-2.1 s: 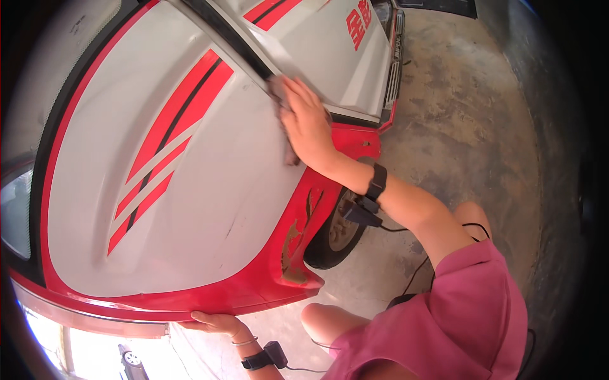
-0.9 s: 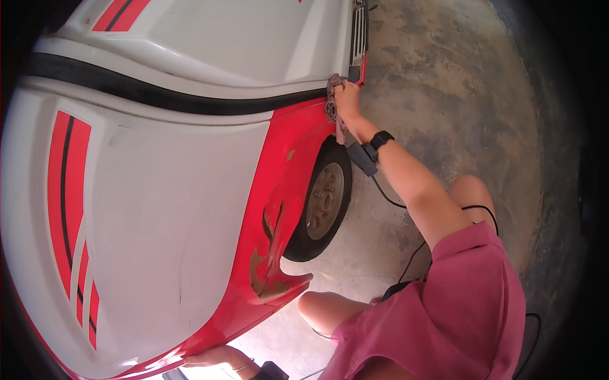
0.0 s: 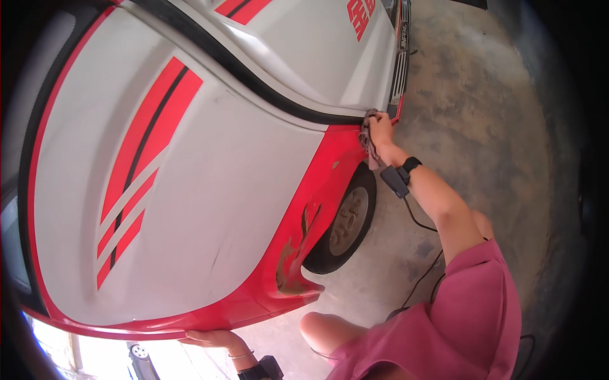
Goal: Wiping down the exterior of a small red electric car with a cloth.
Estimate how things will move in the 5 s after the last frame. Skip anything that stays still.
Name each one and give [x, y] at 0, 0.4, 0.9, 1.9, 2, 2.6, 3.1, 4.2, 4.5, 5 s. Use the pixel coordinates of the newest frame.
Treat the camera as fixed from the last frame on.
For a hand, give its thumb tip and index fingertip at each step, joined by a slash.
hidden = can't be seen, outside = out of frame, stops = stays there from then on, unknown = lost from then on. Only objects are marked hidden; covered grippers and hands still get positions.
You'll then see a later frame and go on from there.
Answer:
gray-brown cleaning cloth: [368, 135] [317, 128] [196, 30] [226, 60] [215, 49] [196, 10] [218, 62] [78, 204] [133, 49] [76, 204]
left hand: [184, 333]/[174, 331] [185, 330]/[173, 327] [186, 330]/[173, 327] [189, 325]/[175, 322] [189, 326]/[175, 323] [190, 327]/[175, 323] [190, 320]/[174, 317] unknown
right hand: [371, 117]/[375, 116] [318, 117]/[317, 100] [188, 19]/[187, 15] [226, 44]/[214, 20] [214, 34]/[202, 11] [189, 6]/outside [213, 43]/[205, 26] [88, 214]/[60, 222] [110, 38]/[103, 22] [64, 210]/[43, 195]

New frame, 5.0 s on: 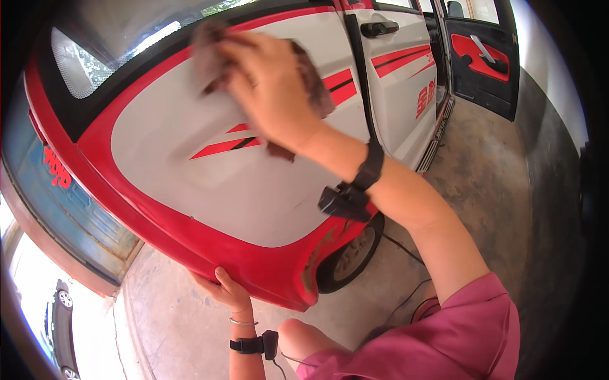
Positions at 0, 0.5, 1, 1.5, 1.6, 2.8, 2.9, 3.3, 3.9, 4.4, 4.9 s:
gray-brown cleaning cloth: [257, 81] [244, 155] [365, 94] [296, 120] [272, 139] [362, 102] [363, 108] [374, 166] [388, 92] [404, 82] [389, 85]
right hand: [237, 74]/[232, 47] [222, 185]/[202, 171] [356, 88]/[357, 73] [271, 135]/[268, 112] [247, 156]/[236, 133] [352, 98]/[356, 83] [357, 109]/[360, 96] [369, 165]/[374, 153] [377, 95]/[379, 82] [395, 79]/[397, 68] [379, 91]/[379, 74]

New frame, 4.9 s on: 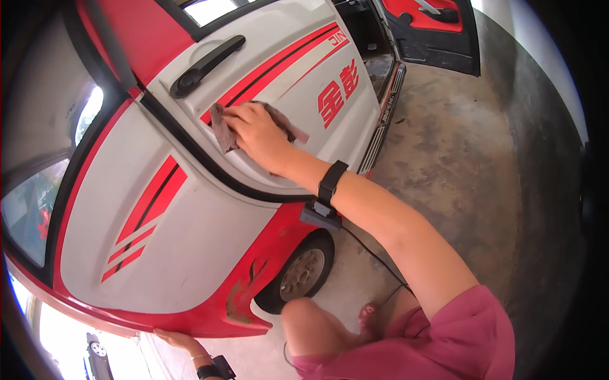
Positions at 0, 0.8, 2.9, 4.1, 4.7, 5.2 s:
gray-brown cleaning cloth: [247, 125] [240, 113] [273, 97] [335, 35] [262, 28] [278, 20]
left hand: [154, 330]/[153, 328] [153, 292]/[138, 301] [235, 147]/[197, 136] [231, 151]/[191, 140] [233, 149]/[197, 137] [228, 156]/[191, 145]
right hand: [237, 140]/[227, 122] [231, 126]/[218, 111] [254, 110]/[248, 90] [332, 21]/[334, 22] [238, 32]/[233, 15] [265, 22]/[255, 12]

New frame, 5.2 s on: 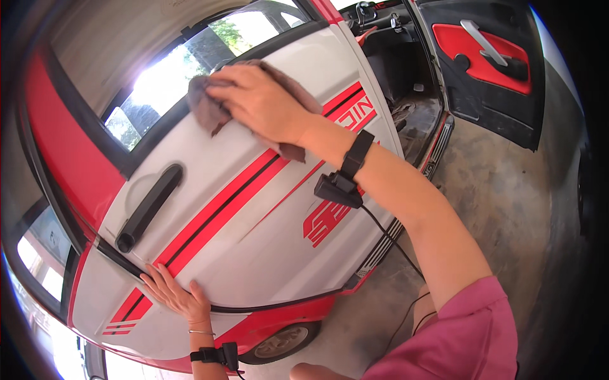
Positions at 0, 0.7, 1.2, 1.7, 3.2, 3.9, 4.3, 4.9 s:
gray-brown cleaning cloth: [249, 103] [361, 100] [356, 148] [246, 242] [182, 254] [174, 253] [200, 266] [270, 282]
left hand: [191, 279]/[158, 264] [187, 281]/[152, 264] [190, 278]/[156, 260] [186, 274]/[160, 256] [204, 283]/[157, 270] [199, 295]/[153, 274] [190, 304]/[143, 278] [196, 289]/[153, 269]
right hand: [229, 109]/[211, 95] [357, 78]/[362, 60] [348, 143]/[360, 124] [233, 264]/[212, 247] [180, 271]/[156, 263] [161, 256]/[143, 247] [192, 279]/[175, 273] [261, 297]/[247, 295]

